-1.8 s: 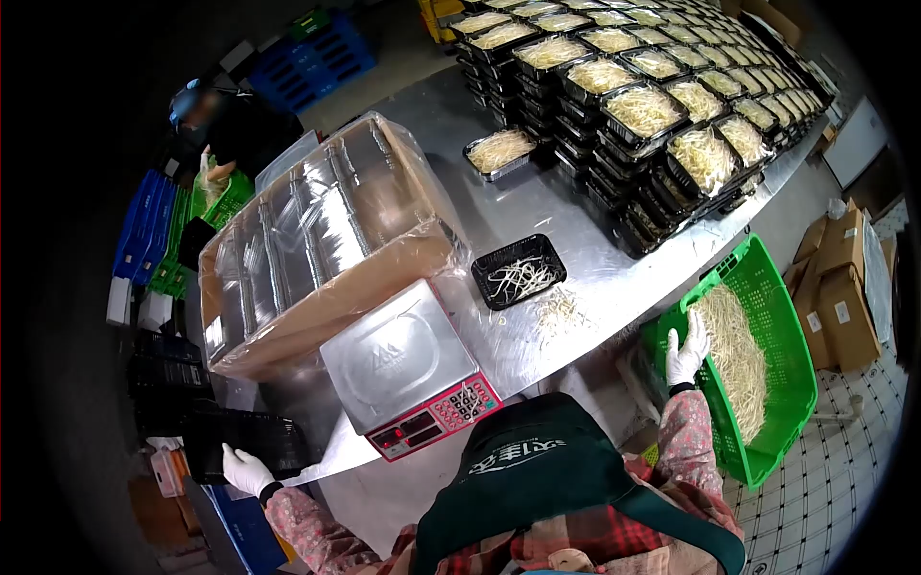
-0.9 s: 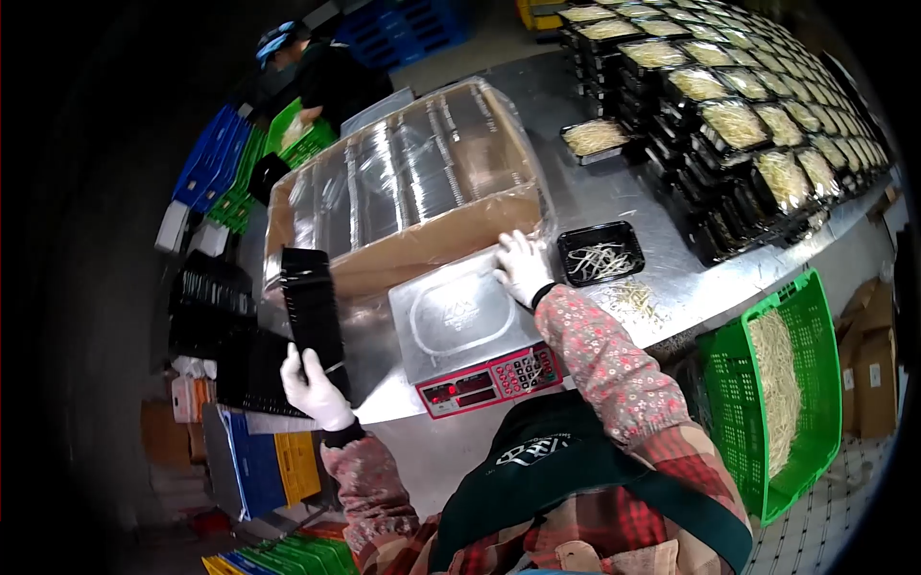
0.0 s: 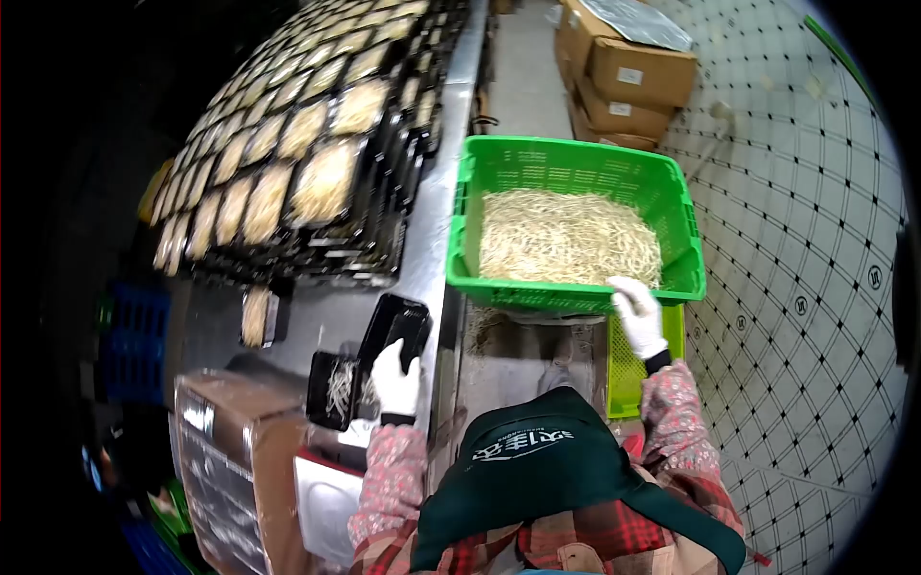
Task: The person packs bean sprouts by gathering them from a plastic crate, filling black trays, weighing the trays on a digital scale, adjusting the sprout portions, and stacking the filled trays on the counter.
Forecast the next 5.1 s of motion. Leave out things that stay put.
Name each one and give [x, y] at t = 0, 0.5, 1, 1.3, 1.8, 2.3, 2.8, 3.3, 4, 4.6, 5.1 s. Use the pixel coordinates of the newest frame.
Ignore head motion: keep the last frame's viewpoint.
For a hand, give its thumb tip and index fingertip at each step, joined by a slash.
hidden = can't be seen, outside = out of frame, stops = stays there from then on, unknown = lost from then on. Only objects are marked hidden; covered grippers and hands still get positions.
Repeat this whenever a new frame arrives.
left hand: [414, 361]/[399, 341] [552, 242]/[544, 231] [516, 284]/[494, 285] [504, 278]/[488, 279] [503, 268]/[491, 262] [531, 271]/[537, 248] [542, 243]/[529, 222] [536, 259]/[526, 242] [542, 226]/[527, 192] [537, 274]/[519, 242] [521, 268]/[524, 250]
right hand: [616, 297]/[614, 284] [622, 232]/[644, 214] [622, 248]/[637, 215] [638, 243]/[642, 227] [602, 200]/[593, 163] [568, 268]/[554, 249] [551, 236]/[552, 215] [575, 247]/[563, 224] [549, 217]/[552, 194] [570, 272]/[562, 245] [567, 214]/[566, 206]

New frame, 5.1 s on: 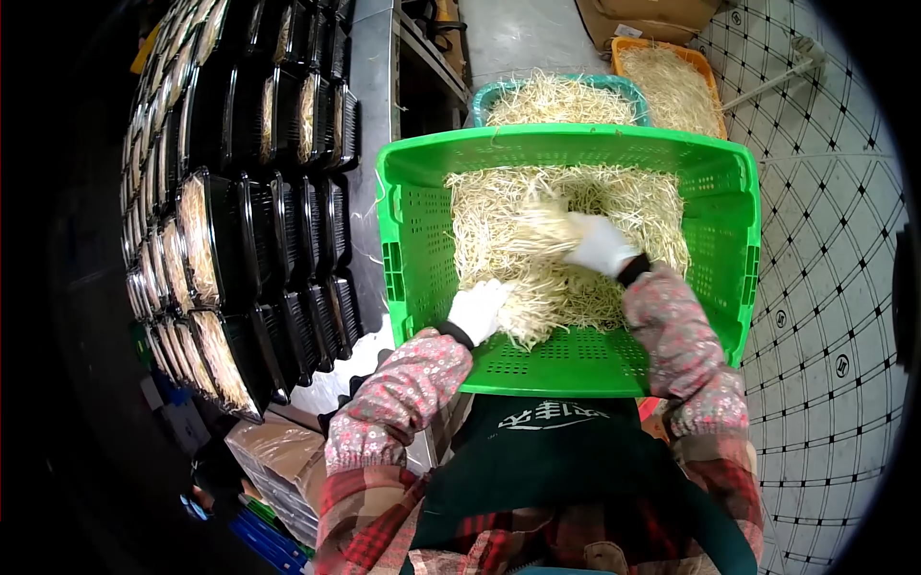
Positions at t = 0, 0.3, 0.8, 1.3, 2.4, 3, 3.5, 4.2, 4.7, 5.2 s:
black plastic tray: [360, 385] [360, 385] [360, 385] [360, 385] [324, 532] [359, 535] [359, 539] [357, 551] [357, 542] [359, 540]
handful of bean sprouts: hidden hidden [495, 282] [509, 274] [316, 532] [350, 535] [356, 539] [357, 551] [355, 535] [359, 543]
left hand: [502, 314]/[505, 286] [475, 322]/[467, 290] [331, 436]/[314, 431] [375, 450]/[377, 444] [335, 539]/[312, 540] [363, 534]/[346, 534] [362, 536]/[347, 535] outside/[358, 572] [365, 536]/[347, 538] [384, 541]/[359, 555]
right hand: [561, 250]/[562, 223] [539, 264]/[548, 213] [510, 312]/[508, 242] [516, 294]/[515, 235] [337, 517]/[316, 516] [380, 537]/[355, 532] [349, 515]/[346, 511] [338, 478]/[318, 471] [339, 517]/[339, 513] [355, 540]/[348, 536]

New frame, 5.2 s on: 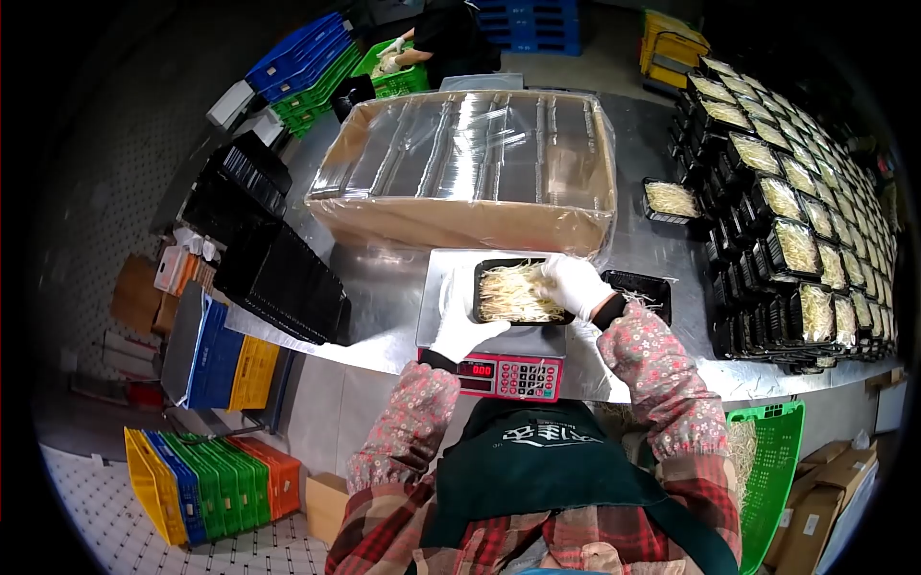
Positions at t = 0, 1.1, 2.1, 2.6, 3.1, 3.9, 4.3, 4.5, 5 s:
clear plastic lid: hidden hidden [565, 176] [552, 216] [525, 266] [523, 292] stops
handful of bean sprouts: [518, 292] [542, 291] [525, 296] [525, 296] [525, 296] [523, 296] stops
left hand: [500, 327]/[458, 266] [532, 303]/[514, 260] [501, 271]/[499, 247] [459, 242]/[473, 223] [484, 226]/[483, 206] [483, 273]/[481, 265] [482, 268]/[484, 266] [484, 271]/[484, 267] [485, 313]/[480, 313]
right hand: [538, 292]/[537, 277] [650, 300]/[650, 294] [570, 198]/[574, 197] [576, 184]/[577, 177] [522, 248]/[514, 238] [555, 262]/[554, 264] [554, 262]/[556, 265] [560, 263]/[561, 268] [562, 306]/[573, 306]

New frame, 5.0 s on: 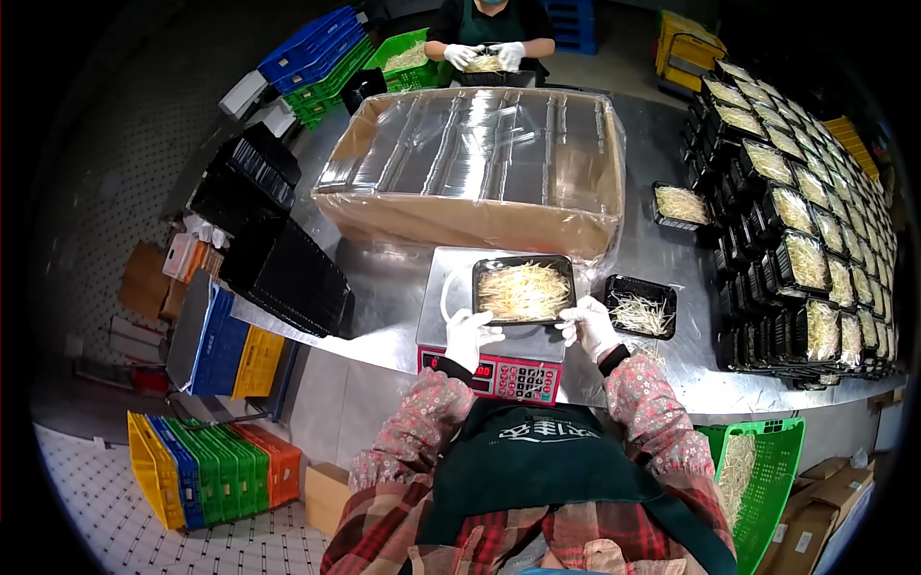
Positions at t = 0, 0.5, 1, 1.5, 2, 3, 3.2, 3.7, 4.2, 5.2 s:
black plastic tray: [524, 290] [515, 286] [537, 304] [687, 188] [687, 196] stops
clear plastic lid: [524, 289] [515, 284] [539, 301] [688, 185] [688, 193] stops
handful of bean sprouts: [524, 292] [512, 289] [537, 304] [688, 186] stops
left hand: [486, 314]/[481, 314] [522, 314]/[538, 323] [521, 325]/[525, 337] [472, 320]/[475, 317] [480, 300]/[448, 274] [730, 461]/[752, 443] [737, 472]/[747, 461] [700, 460]/[705, 437] [697, 456]/[719, 443] [692, 463]/[720, 463]
right hand: [564, 310]/[575, 310] [519, 255]/[533, 238] [550, 280]/[546, 276] [697, 197]/[696, 201] [701, 237]/[693, 240] [719, 564]/outside [720, 537]/[726, 555] [719, 513]/[730, 509] [727, 500]/[751, 494] [690, 501]/[722, 481]

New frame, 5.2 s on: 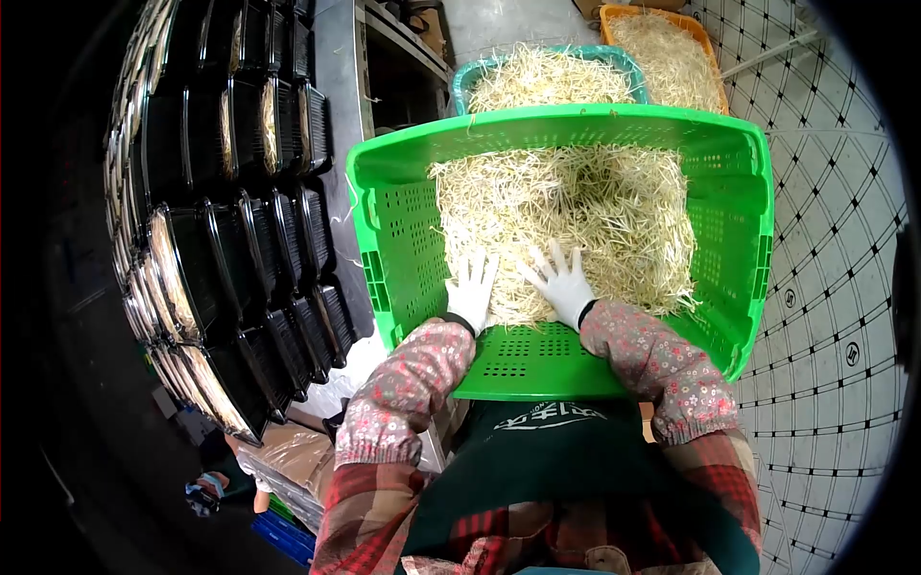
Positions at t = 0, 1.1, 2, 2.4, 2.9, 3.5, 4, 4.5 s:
black plastic tray: [351, 437] [351, 437] [351, 437] [351, 437] [351, 437] [351, 437] [349, 425] [348, 498]
handful of bean sprouts: hidden hidden hidden hidden hidden hidden [512, 267] [342, 523]
left hand: [494, 319]/[494, 255] [501, 303]/[523, 258] [475, 277]/[491, 234] [392, 377]/[391, 359] [348, 462]/[339, 469] [363, 464]/[363, 468] [365, 446]/[371, 441] [352, 505]/[337, 508]
right hand: [556, 304]/[518, 261] [552, 299]/[530, 241] [543, 215]/[546, 184] [495, 290]/[499, 216] [512, 245]/[506, 170] [519, 285]/[496, 232] [525, 292]/[510, 235] [361, 504]/[320, 498]

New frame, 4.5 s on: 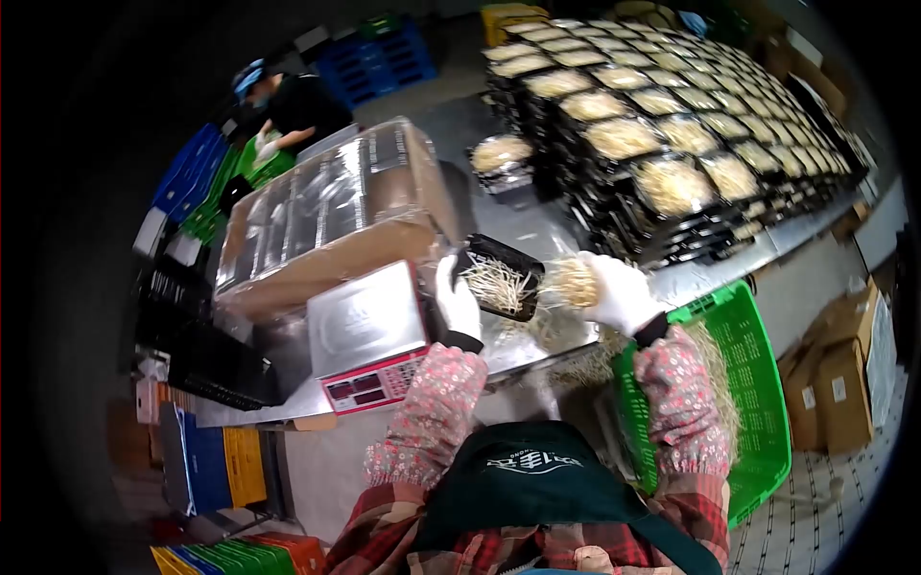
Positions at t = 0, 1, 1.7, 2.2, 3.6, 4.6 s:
black plastic tray: [498, 277] [356, 304] [363, 304] stops
handful of bean sprouts: [571, 283] [359, 303] [372, 302] [367, 304] stops
left hand: [460, 279]/[450, 256] [345, 315]/[332, 289] [350, 306]/[352, 289] [329, 312]/[319, 285] [448, 300]/[452, 273] [704, 369]/[707, 361]
right hand: [584, 307]/[585, 257] [369, 296]/[348, 269] [402, 300]/[396, 285] [349, 263]/[351, 259] [514, 374]/[538, 337] [710, 451]/[730, 457]

